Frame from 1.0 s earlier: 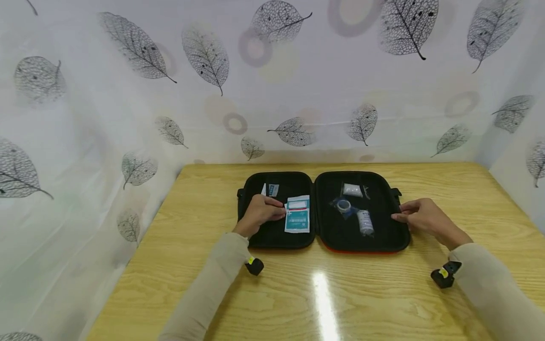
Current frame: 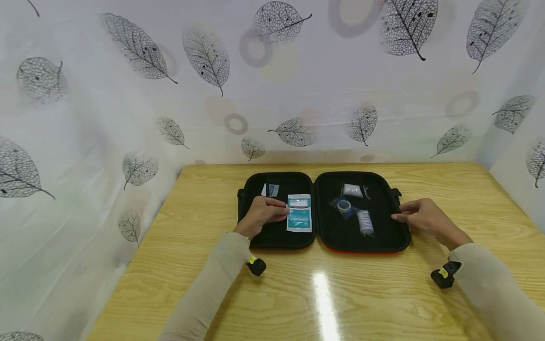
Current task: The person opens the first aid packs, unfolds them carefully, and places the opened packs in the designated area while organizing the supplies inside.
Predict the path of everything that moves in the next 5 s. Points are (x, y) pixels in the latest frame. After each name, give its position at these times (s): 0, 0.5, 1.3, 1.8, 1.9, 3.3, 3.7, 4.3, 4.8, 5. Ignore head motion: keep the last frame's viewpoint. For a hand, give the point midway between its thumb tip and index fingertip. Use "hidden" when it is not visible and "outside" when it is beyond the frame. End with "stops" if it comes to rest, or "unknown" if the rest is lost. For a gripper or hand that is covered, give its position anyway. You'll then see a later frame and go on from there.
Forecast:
large teal and white packet: (299, 213) (299, 213) (253, 205) (254, 209) (256, 210) (271, 215) stops
left hand: (287, 208) (288, 208) (242, 201) (243, 205) (245, 205) (269, 204) (282, 204) (287, 205) stops

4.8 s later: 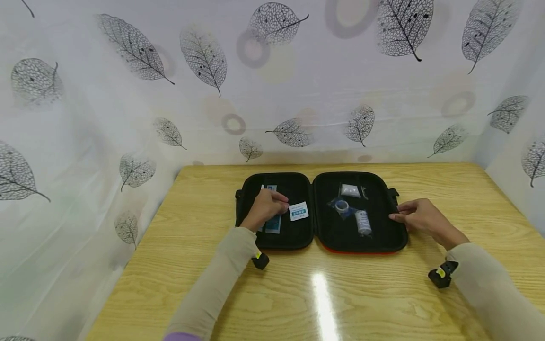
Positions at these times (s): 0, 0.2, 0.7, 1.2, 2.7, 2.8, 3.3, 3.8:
small white wipe packet: (298, 211) (299, 211) (299, 215) (299, 216) (252, 207) (250, 209) (253, 215) (255, 221)
left hand: (288, 205) (288, 204) (291, 205) (291, 205) (242, 198) (241, 199) (245, 205) (248, 211)

